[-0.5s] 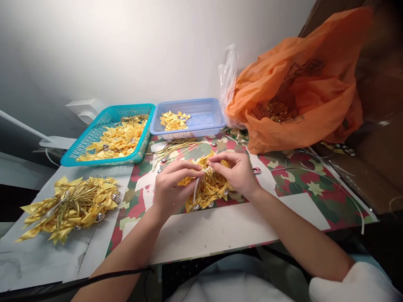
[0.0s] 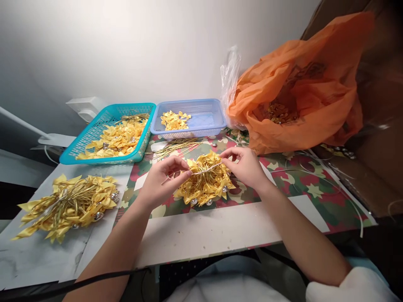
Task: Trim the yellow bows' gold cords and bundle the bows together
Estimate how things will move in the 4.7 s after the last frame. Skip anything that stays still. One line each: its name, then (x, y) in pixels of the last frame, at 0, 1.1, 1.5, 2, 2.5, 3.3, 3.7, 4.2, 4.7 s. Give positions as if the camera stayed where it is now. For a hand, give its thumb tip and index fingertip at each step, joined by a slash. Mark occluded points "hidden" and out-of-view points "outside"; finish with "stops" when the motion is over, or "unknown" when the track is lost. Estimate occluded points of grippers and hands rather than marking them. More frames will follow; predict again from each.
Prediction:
left hand: (191, 172)/(187, 172) (194, 176)/(192, 179) (194, 176)/(191, 182) (191, 174)/(185, 184) (202, 170)/(205, 173) (205, 170)/(204, 174) (205, 173)/(201, 174) (206, 174)/(206, 175) (204, 175)/(203, 177)
right hand: (224, 159)/(220, 159) (211, 166)/(210, 170) (211, 168)/(214, 172) (214, 166)/(218, 171) (207, 168)/(206, 173) (201, 170)/(202, 167) (204, 173)/(207, 171) (204, 175)/(208, 167) (207, 172)/(203, 163)

